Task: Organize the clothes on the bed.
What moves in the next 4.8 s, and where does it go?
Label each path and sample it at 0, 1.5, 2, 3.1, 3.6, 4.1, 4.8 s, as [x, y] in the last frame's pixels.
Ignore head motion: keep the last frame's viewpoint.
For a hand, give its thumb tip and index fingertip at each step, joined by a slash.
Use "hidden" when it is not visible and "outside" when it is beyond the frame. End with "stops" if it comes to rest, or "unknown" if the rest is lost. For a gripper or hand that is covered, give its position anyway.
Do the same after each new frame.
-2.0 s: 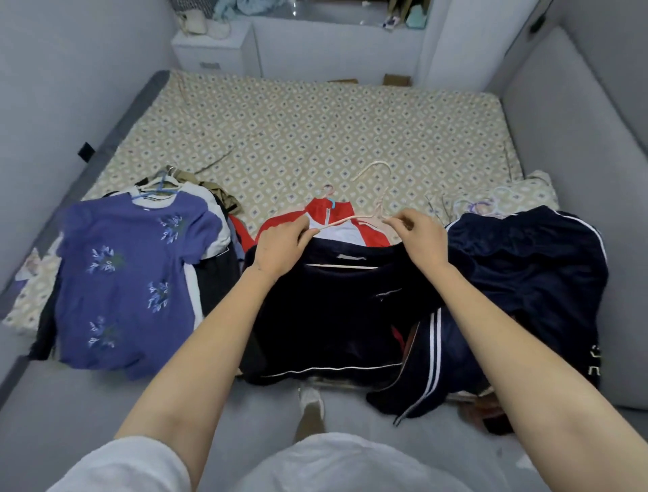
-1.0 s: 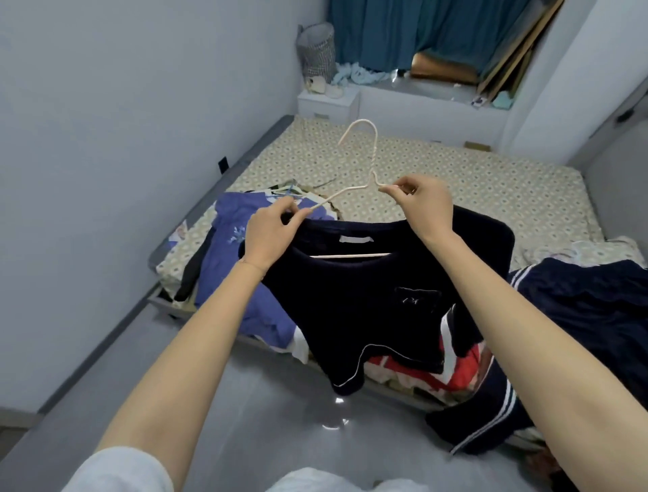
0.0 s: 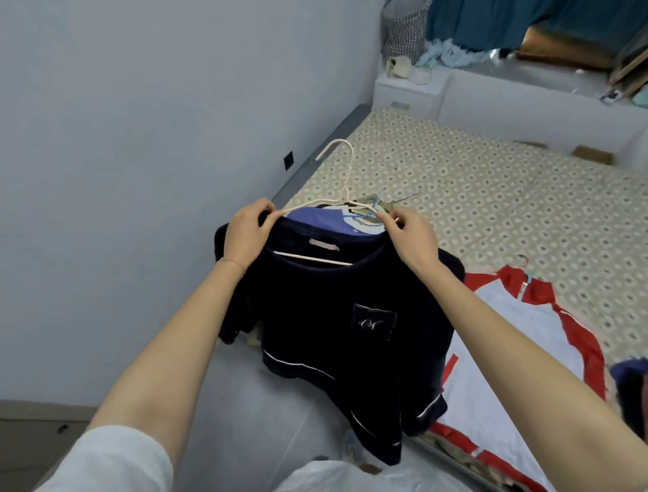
navy velvet top on hanger: [329, 325] [327, 313] [325, 302] stops
red and white zip jacket on hanger: [516, 375] [516, 375] [516, 375] [516, 375] [493, 369] [500, 373] [585, 393]
left hand: [280, 211]/[274, 218] [344, 209]/[346, 199] [425, 239]/[425, 222] [500, 308]/[487, 293] [491, 286]/[485, 276] [498, 290]/[489, 290] [588, 323]/[564, 323]
right hand: [378, 211]/[392, 231] [389, 226]/[400, 217] [474, 264]/[490, 249] [556, 333]/[574, 322] [543, 312]/[559, 308] [547, 315]/[559, 323] outside

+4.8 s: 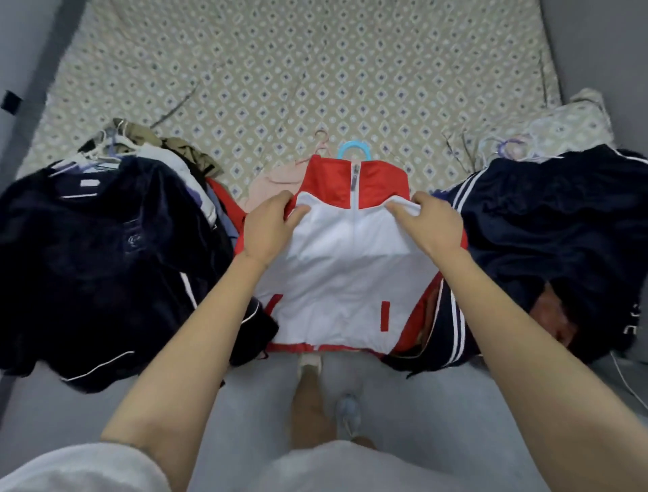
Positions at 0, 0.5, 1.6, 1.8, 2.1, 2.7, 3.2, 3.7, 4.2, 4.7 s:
red and white zip jacket on hanger: [344, 269] [381, 321] outside outside outside outside [99, 259] [121, 265] [124, 254] [124, 254]
left hand: [305, 203]/[287, 213] [298, 214]/[268, 230] unknown
right hand: [390, 201]/[418, 219] [461, 200]/[515, 233] unknown

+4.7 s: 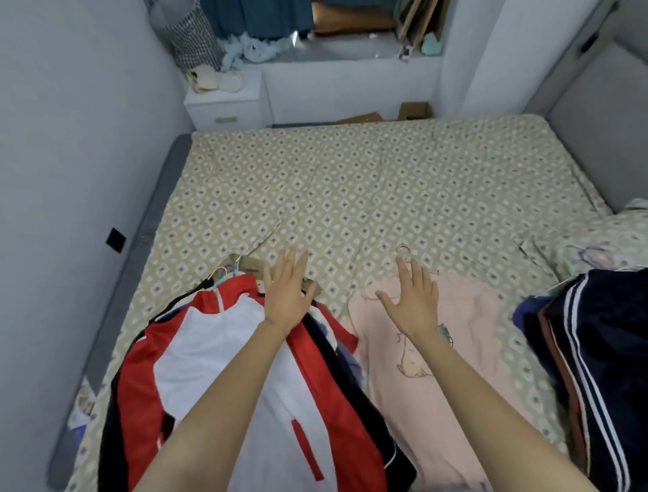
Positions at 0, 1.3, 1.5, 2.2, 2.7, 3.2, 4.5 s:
pink cartoon T-shirt on hanger: [430, 370] [430, 370] [430, 370] [431, 360] [488, 370] outside hidden
left hand: [316, 280]/[305, 255] [415, 293]/[396, 276] [404, 293]/[386, 279] [394, 290]/[386, 293] [436, 276]/[427, 285] [609, 398]/[572, 405] unknown
right hand: [379, 289]/[403, 256] [449, 289]/[459, 266] [438, 293]/[447, 272] [440, 288]/[451, 293] [502, 278]/[516, 295] outside outside

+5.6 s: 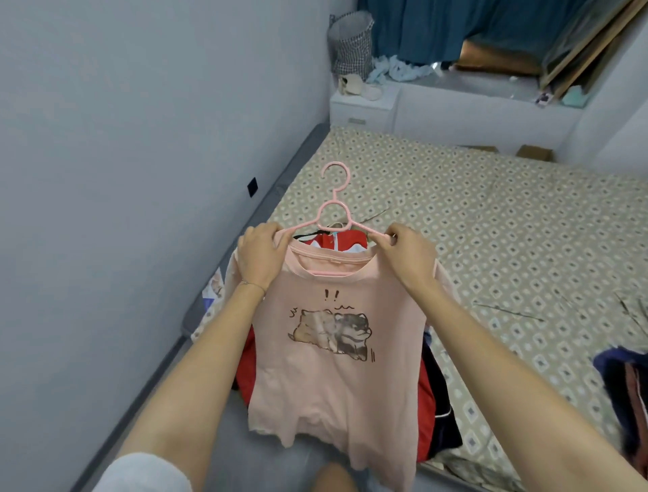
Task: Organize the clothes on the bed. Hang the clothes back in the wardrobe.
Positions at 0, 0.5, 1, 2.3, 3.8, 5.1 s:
pink cartoon T-shirt on hanger: [334, 345] [325, 298] [327, 299] [385, 332] hidden hidden
left hand: [287, 230]/[280, 240] [300, 222]/[294, 229] [309, 235]/[304, 242] [537, 324]/[520, 296] outside outside
right hand: [372, 231]/[388, 245] [357, 228]/[364, 225] [364, 242]/[361, 244] [592, 363]/[627, 343] outside outside

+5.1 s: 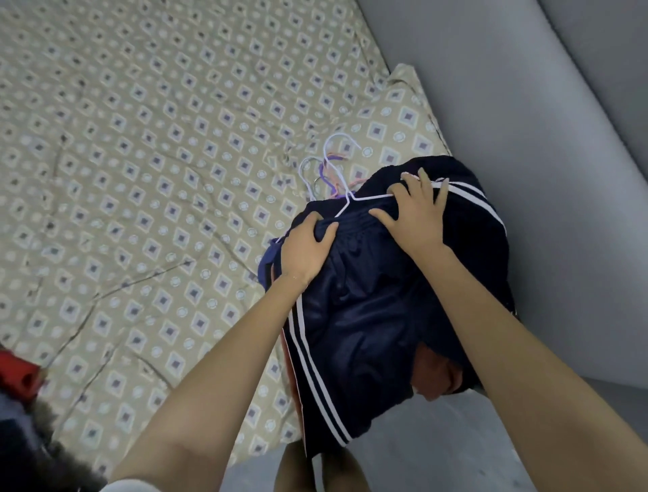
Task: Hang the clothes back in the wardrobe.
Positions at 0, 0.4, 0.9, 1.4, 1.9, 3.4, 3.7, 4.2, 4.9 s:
navy track pants with double white stripes on hanger: [380, 289] [385, 315] [394, 435] outside outside hidden hidden hidden hidden
left hand: [333, 222]/[325, 230] [340, 229]/[326, 249] [424, 323]/[372, 324] unknown
right hand: [374, 208]/[392, 193] [407, 204]/[441, 221] [639, 378]/outside unknown

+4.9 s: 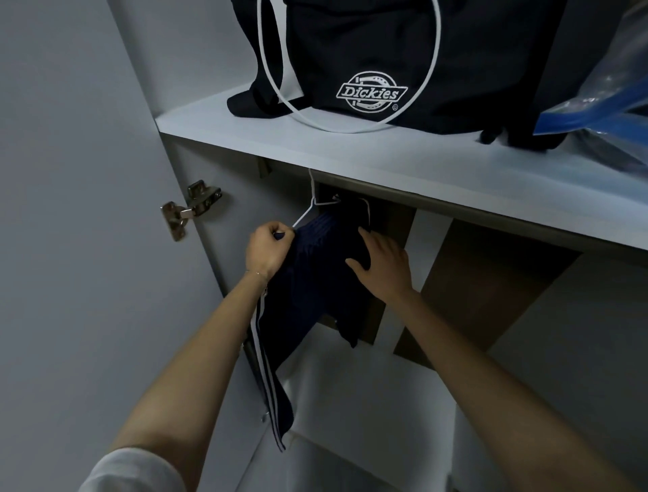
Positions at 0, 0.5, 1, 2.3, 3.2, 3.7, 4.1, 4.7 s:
navy track pants with double white stripes on hanger: [309, 284] [297, 283] [286, 281] [298, 275] [298, 275] hidden hidden hidden
left hand: [288, 233]/[294, 236] [278, 237]/[284, 242] [260, 228]/[260, 234] [200, 362]/[184, 338] outside unknown
right hand: [348, 257]/[363, 227] [346, 254]/[359, 225] [343, 254]/[354, 226] [237, 349]/[243, 310] outside unknown

